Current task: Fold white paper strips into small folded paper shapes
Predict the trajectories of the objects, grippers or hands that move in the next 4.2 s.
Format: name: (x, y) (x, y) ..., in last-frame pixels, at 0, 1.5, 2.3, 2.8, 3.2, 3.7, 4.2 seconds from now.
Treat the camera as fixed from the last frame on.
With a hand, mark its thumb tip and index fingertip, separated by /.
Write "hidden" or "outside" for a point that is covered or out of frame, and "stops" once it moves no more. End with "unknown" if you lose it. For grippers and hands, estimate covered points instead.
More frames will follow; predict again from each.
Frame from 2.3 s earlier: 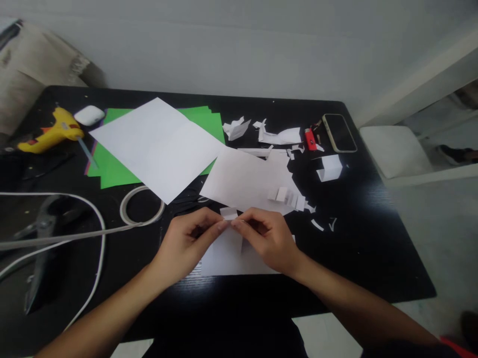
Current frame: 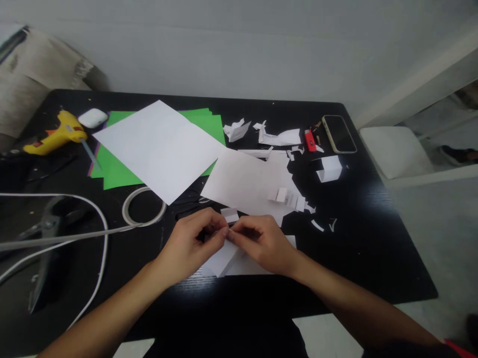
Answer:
white paper strip: (221, 256) (225, 223) (223, 219) (220, 222) (222, 218) stops
left hand: (225, 228)/(225, 234) (216, 213)/(221, 211) (217, 217)/(211, 212) (221, 218)/(222, 219) (213, 211)/(214, 215) (213, 213)/(215, 214) (215, 215)/(216, 215)
right hand: (224, 235)/(227, 244) (239, 214)/(237, 211) (235, 221)/(245, 212) (232, 221)/(234, 217) (239, 215)/(238, 215) (238, 216)/(238, 213) (239, 218)/(239, 210)

